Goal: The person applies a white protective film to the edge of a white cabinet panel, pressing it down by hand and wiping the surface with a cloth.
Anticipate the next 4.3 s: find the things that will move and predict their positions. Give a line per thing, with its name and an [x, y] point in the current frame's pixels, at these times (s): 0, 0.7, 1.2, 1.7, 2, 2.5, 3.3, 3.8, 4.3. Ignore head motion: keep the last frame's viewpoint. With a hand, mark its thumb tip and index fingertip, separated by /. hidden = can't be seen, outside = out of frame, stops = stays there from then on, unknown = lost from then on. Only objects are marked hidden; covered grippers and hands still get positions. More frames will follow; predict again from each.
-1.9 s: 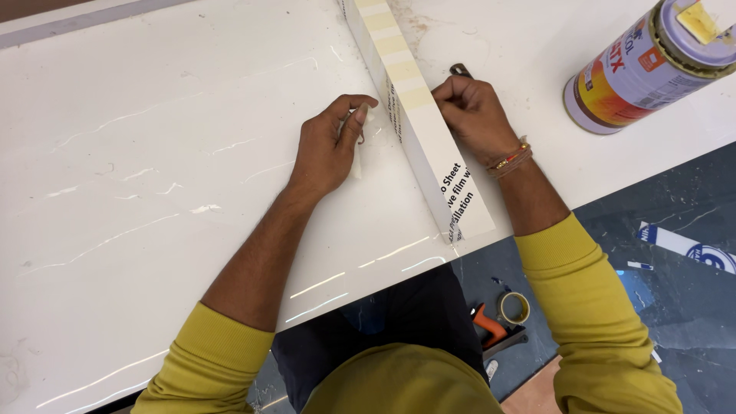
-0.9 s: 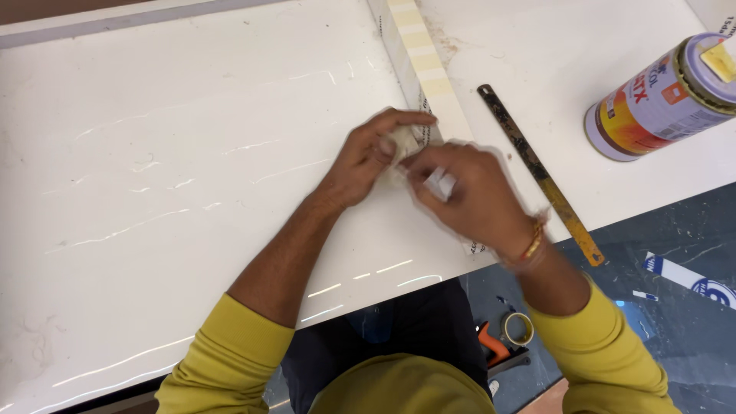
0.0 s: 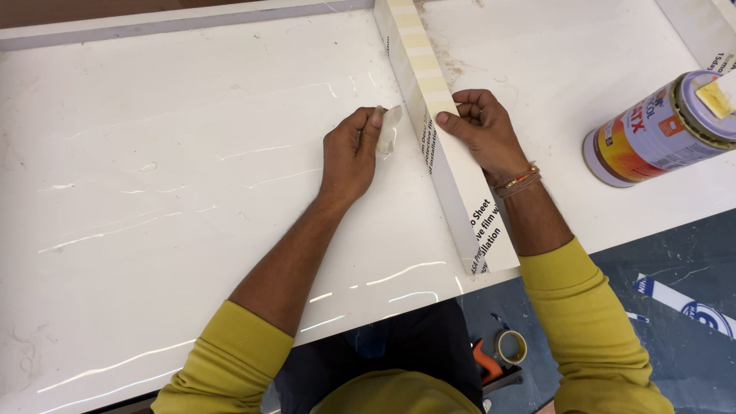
crumpled wad of masking tape: [389, 127] [388, 125] [399, 140] [390, 120] [394, 100] [381, 37] [414, 138] [427, 223] [450, 196]
left hand: [379, 110]/[389, 120] [378, 108]/[386, 133] [396, 129]/[413, 132] [382, 114]/[402, 114] [385, 88]/[405, 96] [368, 26]/[388, 29] [402, 125]/[413, 120] [430, 188]/[445, 198] [436, 167]/[441, 193]
right hand: [439, 114]/[452, 99] [439, 112]/[451, 106] [439, 112]/[451, 103] [450, 105]/[457, 99] [456, 102]/[458, 99] [462, 102]/[462, 100] [457, 101]/[457, 99] [457, 98]/[458, 98] [464, 100]/[458, 98]

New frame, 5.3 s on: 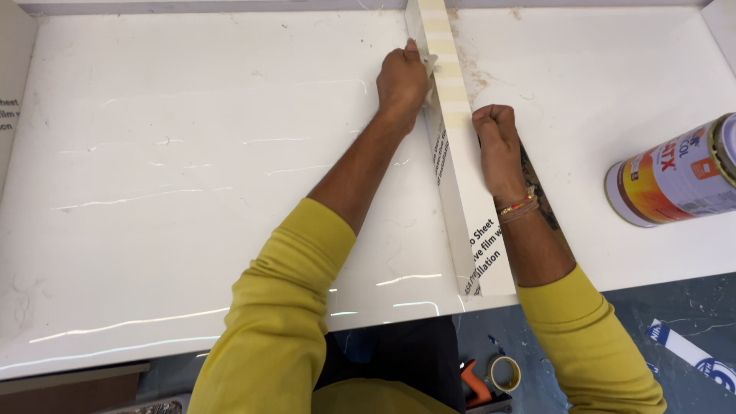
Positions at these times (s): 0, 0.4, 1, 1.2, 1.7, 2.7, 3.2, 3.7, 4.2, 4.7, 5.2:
crumpled wad of masking tape: [430, 69] [425, 74] [440, 195] [445, 228] [372, 308] outside outside [110, 161] [236, 145] [354, 130] [380, 99]
left hand: [411, 41]/[422, 64] [411, 42]/[414, 64] [432, 166]/[435, 193] [440, 199]/[439, 225] [365, 288]/[375, 288] outside outside [9, 107]/[6, 93] [174, 49]/[186, 39] [340, 92]/[350, 94] [359, 48]/[369, 76]

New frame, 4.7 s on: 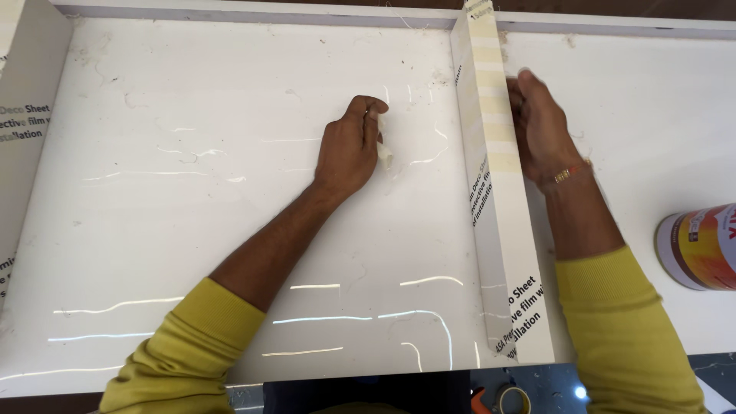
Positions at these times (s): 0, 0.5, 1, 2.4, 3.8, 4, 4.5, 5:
crumpled wad of masking tape: [383, 151] [414, 121] [454, 151] [424, 154] [429, 116] [402, 90] [425, 111] [425, 115]
masking tape strip: [503, 162] [503, 162] [503, 162] [522, 166] hidden hidden hidden hidden
left hand: [372, 110]/[381, 112] [397, 67]/[404, 95] [489, 141]/[476, 140] [455, 136]/[441, 139] [439, 117]/[433, 101] [406, 90]/[413, 79] [426, 113]/[442, 105] [415, 96]/[436, 115]
right hand: [525, 71]/[486, 83] [530, 141]/[525, 130] [532, 149]/[526, 143] [530, 163]/[524, 166] [562, 111]/[567, 85] [524, 130]/[522, 114] [518, 127]/[513, 121] [522, 138]/[510, 138]

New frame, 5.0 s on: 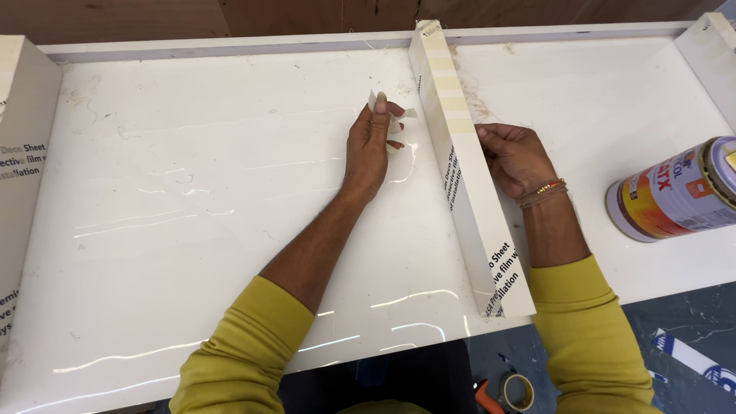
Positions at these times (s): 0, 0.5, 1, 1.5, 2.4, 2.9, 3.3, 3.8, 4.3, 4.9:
crumpled wad of masking tape: [391, 117] [390, 120] [415, 130] [395, 116] [388, 117] [384, 118] [384, 116] [394, 107] [423, 142] [377, 103]
masking tape strip: [461, 125] [474, 123] [423, 140] hidden hidden hidden hidden hidden hidden hidden
masking tape strip: [454, 103] [454, 103] [454, 103] [454, 103] [454, 103] [454, 102] [461, 99] [418, 132] [426, 125] hidden
left hand: [380, 100]/[402, 117] [384, 104]/[403, 114] [399, 115]/[420, 115] [389, 107]/[394, 99] [390, 109]/[396, 105] [388, 109]/[395, 106] [384, 106]/[391, 103] [373, 98]/[390, 89] [457, 164]/[444, 118] [392, 107]/[382, 85]
right hand: [479, 130]/[470, 131] [492, 119]/[487, 125] [434, 147]/[431, 147] [466, 104]/[475, 90] [452, 109]/[461, 105] [461, 112]/[457, 119] [480, 101]/[483, 94] [429, 151]/[428, 136] [442, 151]/[442, 139] [441, 104]/[466, 75]

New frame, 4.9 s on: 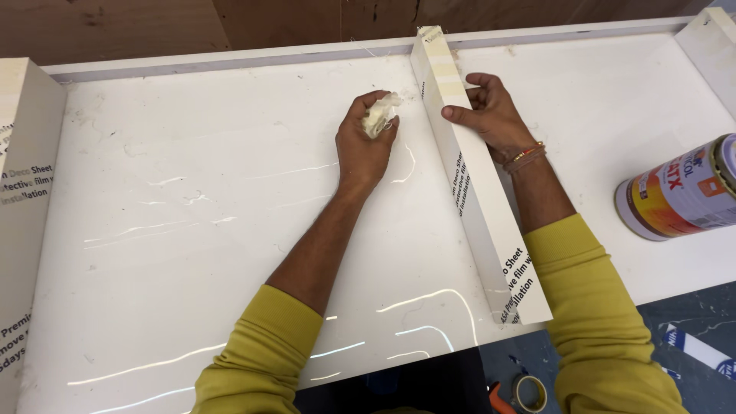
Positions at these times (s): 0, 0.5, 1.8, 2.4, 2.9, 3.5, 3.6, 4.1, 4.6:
crumpled wad of masking tape: [381, 115] [376, 115] [376, 102] [390, 92] [401, 116] [390, 108] stops
masking tape strip: [450, 89] [450, 89] [468, 87] [431, 143] hidden hidden hidden hidden hidden
left hand: [395, 118]/[386, 96] [379, 112]/[379, 88] [384, 102]/[385, 93] [380, 100]/[388, 78] [397, 102]/[407, 101] [372, 77]/[394, 101] stops
right hand: [445, 113]/[469, 83] [444, 112]/[466, 84] [490, 75]/[484, 77] [433, 150]/[432, 144] [441, 84]/[481, 47] [441, 96]/[462, 71] [442, 96]/[462, 73] [441, 96]/[459, 73] [462, 81]/[457, 82]

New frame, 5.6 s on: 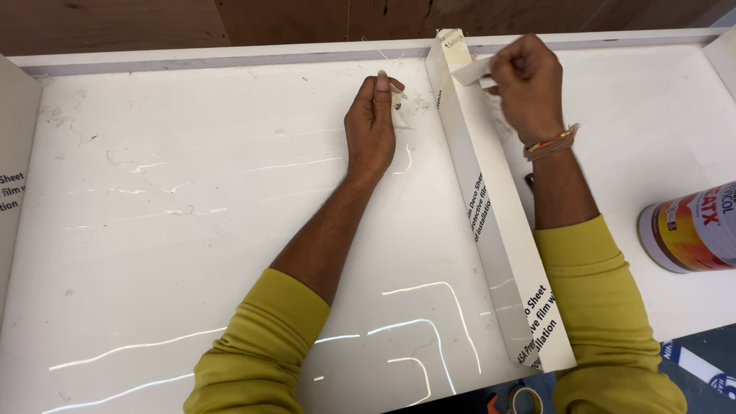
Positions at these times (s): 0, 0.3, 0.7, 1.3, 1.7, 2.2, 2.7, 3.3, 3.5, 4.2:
crumpled wad of masking tape: [397, 108] [382, 92] [402, 104] [407, 83] [406, 83] [407, 83] [404, 81] [400, 76] [398, 76] [369, 73]
masking tape strip: [473, 71] [442, 111] [430, 80] hidden hidden hidden hidden hidden hidden hidden
masking tape strip: [457, 55] [457, 55] [457, 55] [457, 55] [457, 55] [457, 55] [463, 58] [476, 61] [478, 49] [378, 102]
left hand: [382, 78]/[403, 97] [365, 79]/[388, 73] [420, 97]/[418, 99] [407, 85]/[411, 88] [406, 86]/[410, 90] [406, 85]/[411, 89] [404, 84]/[408, 89] [396, 79]/[402, 86] [395, 78]/[402, 83] [343, 67]/[358, 47]
right hand: [493, 59]/[495, 65] [447, 127]/[450, 125] [452, 65]/[445, 60] [451, 81]/[473, 49] [449, 77]/[469, 54] [451, 76]/[467, 59] [474, 70]/[466, 73] [496, 58]/[491, 63] [496, 38]/[496, 40] [395, 135]/[387, 122]

